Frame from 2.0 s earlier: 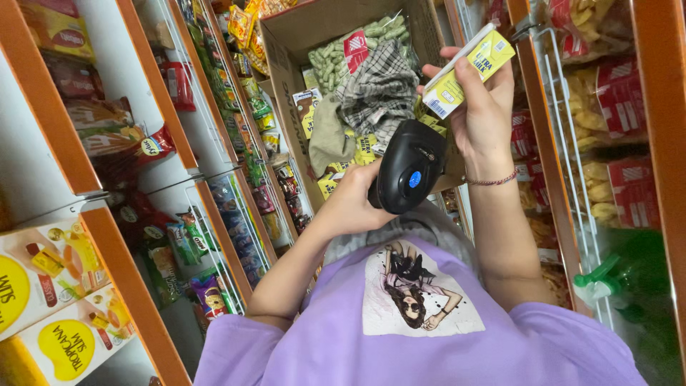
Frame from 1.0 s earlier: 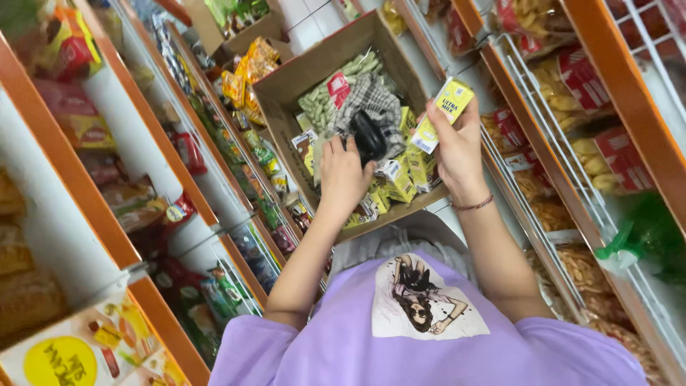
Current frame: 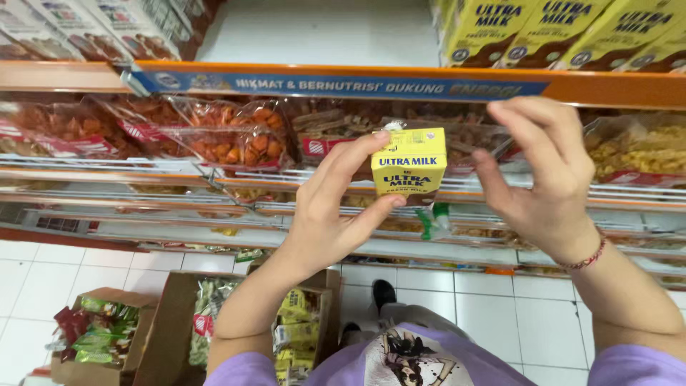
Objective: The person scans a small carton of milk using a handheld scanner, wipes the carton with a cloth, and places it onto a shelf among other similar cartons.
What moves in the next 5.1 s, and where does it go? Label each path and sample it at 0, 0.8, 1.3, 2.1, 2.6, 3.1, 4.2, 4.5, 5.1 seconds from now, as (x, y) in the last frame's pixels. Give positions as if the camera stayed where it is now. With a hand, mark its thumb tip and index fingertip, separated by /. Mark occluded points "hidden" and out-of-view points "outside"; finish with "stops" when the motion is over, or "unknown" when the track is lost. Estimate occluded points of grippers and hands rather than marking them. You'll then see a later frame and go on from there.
yellow Ultra Milk carton: (408, 164) (520, 27) (537, 21) (521, 27) (457, 49) stops
yellow Ultra Milk carton: hidden hidden hidden hidden hidden hidden (277, 268) (276, 242) (351, 143)
left hand: (399, 199)/(380, 135) (506, 64)/outside (511, 51)/outside (502, 67)/outside (417, 125)/(430, 93) (267, 258)/(236, 238) (281, 275)/(268, 264) (278, 264)/(265, 240) (328, 182)/(309, 130)
right hand: (478, 147)/(493, 105) (571, 58)/outside (570, 65)/outside (560, 64)/outside (470, 150)/(492, 126) (307, 230)/(304, 216) (297, 283)/(277, 261) (290, 258)/(278, 237) (356, 178)/(362, 132)

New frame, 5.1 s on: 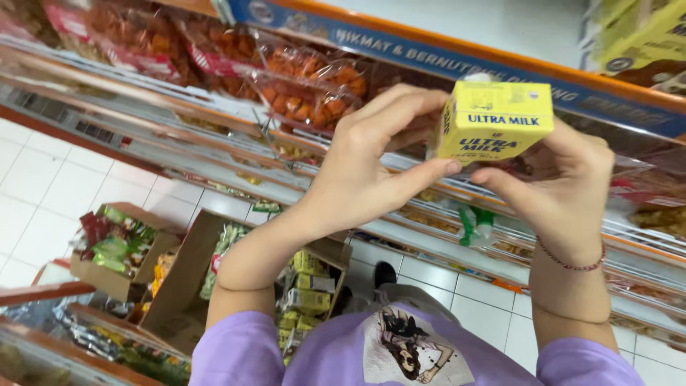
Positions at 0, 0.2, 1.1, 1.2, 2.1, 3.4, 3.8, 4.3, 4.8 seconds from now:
black handheld barcode scanner: hidden hidden hidden hidden hidden (268, 254) (244, 257) (243, 251) (270, 260)
yellow Ultra Milk carton: (495, 123) (611, 23) outside outside outside stops
yellow Ultra Milk carton: hidden hidden hidden hidden hidden (316, 244) (320, 233) (305, 259) (346, 224)
left hand: (451, 164)/(448, 96) (514, 87)/(521, 4) (552, 41)/outside (551, 42)/outside (432, 128)/(423, 105) (297, 277)/(291, 259) (283, 277)/(278, 243) (288, 273)/(282, 239) (308, 282)/(306, 274)
right hand: (474, 165)/(501, 111) (605, 107)/outside (666, 92)/outside (667, 88)/outside (548, 114)/(619, 80) (325, 251)/(326, 235) (330, 250)/(326, 220) (306, 284)/(313, 247) (358, 216)/(334, 215)

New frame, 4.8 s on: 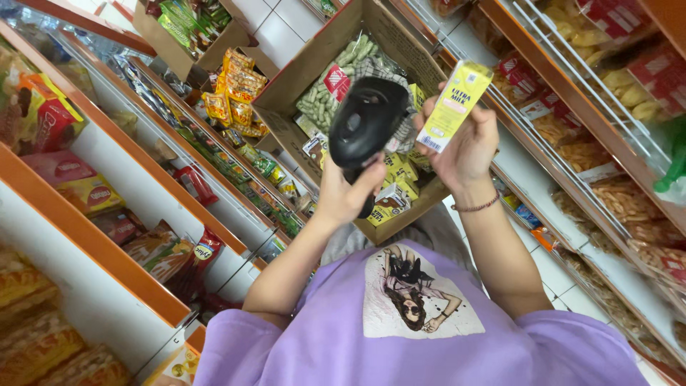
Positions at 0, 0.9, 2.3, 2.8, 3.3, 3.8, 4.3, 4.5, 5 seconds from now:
black handheld barcode scanner: (366, 131) (410, 186) hidden hidden hidden hidden hidden hidden hidden
yellow Ultra Milk carton: (454, 106) (469, 84) outside hidden hidden hidden hidden hidden hidden
left hand: (384, 167)/(383, 155) (418, 218)/(411, 194) unknown
right hand: (479, 101)/(442, 87) (497, 78)/(450, 61) (685, 115)/outside unknown

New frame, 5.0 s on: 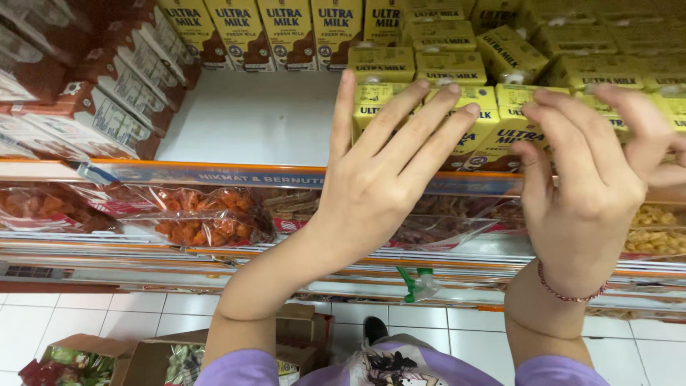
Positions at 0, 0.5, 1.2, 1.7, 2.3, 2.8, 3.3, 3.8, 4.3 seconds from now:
black handheld barcode scanner: hidden hidden (237, 355) (237, 355) (237, 355) (237, 355) (223, 337) (151, 375) (151, 375)
olive green cloth: hidden hidden hidden hidden hidden hidden (221, 379) (178, 380) (202, 360)
left hand: (431, 152)/(464, 103) (420, 156)/(453, 103) (237, 357)/(222, 343) (265, 383)/(262, 374) outside/(268, 372) outside/(260, 385) (246, 370)/(245, 373) outside/(208, 378) (278, 352)/(247, 328)
right hand: (530, 150)/(538, 124) (516, 142)/(519, 119) (280, 294)/(283, 284) (263, 343)/(265, 336) (307, 331)/(294, 315) (304, 326)/(297, 320) (309, 326)/(300, 316) (287, 297)/(275, 298) (279, 326)/(270, 312)

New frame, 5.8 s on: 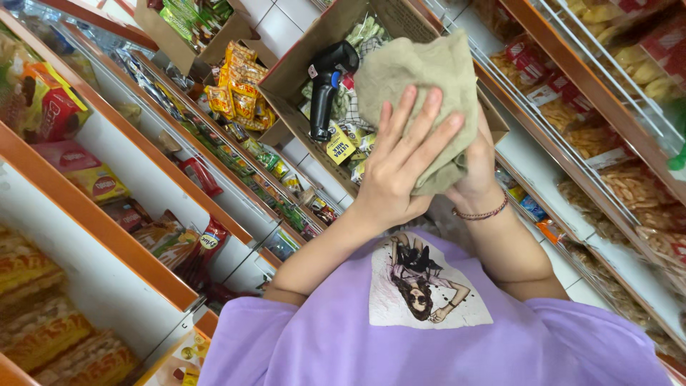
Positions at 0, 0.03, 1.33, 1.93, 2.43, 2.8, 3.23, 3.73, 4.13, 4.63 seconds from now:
yellow Ultra Milk carton: hidden hidden (510, 66) (466, 92) (444, 107) (434, 112) (423, 116) (410, 122) (426, 118) (440, 87)
olive green cloth: hidden hidden (408, 161) (344, 183) stops
checkered cloth: (367, 56) (367, 56) (367, 56) (367, 56) (397, 63) (436, 66) (438, 82) (372, 79) (393, 69) (410, 64)
left hand: (445, 164)/(451, 116) (446, 168)/(453, 123) (411, 200)/(417, 160) (407, 128)/(398, 64) (377, 120)/(368, 69) (424, 151)/(432, 103) (421, 160)/(432, 111) (384, 94)/(369, 79) (405, 131)/(405, 104) (414, 118)/(387, 85)
right hand: (456, 111)/(441, 78) (459, 109)/(443, 77) (557, 65)/(508, 40) (491, 96)/(468, 73) (479, 94)/(442, 77) (448, 93)/(421, 71) (433, 100)/(399, 91) (407, 120)/(397, 106) (436, 110)/(419, 80) (446, 102)/(418, 72)

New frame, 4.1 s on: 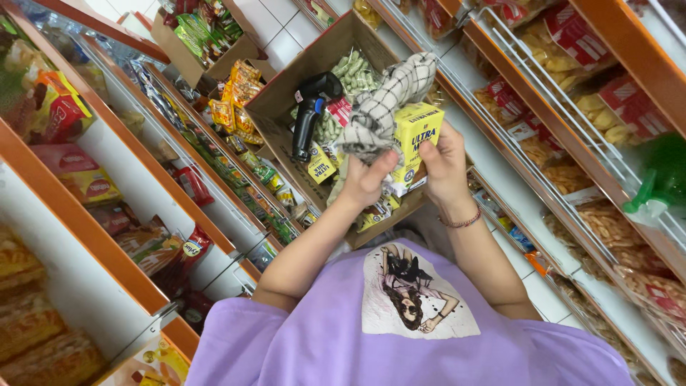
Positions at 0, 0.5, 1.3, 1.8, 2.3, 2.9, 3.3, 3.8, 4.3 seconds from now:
black handheld barcode scanner: (310, 110) (310, 110) (310, 110) (327, 108) (308, 119) (356, 183) (367, 187) (354, 144) (390, 86)
yellow Ultra Milk carton: (414, 146) (428, 118) (455, 103) (427, 120) (432, 118) (440, 113) (445, 111) (448, 116) (451, 126)
checkered cloth: (381, 107) (384, 127) (373, 129) (345, 160) stops
left hand: (394, 156)/(395, 131) (402, 145)/(378, 113) (378, 165)/(363, 127) (339, 128)/(323, 122) (362, 151)/(344, 129) (393, 225)/(386, 190) (392, 229)/(385, 195) (378, 187)/(363, 158) (396, 133)/(387, 107)
right hand: (423, 139)/(409, 110) (433, 133)/(409, 104) (427, 114)/(483, 83) (413, 127)/(440, 92) (425, 118)/(438, 97) (432, 113)/(445, 90) (438, 111)/(449, 89) (441, 116)/(454, 95) (438, 130)/(465, 95)

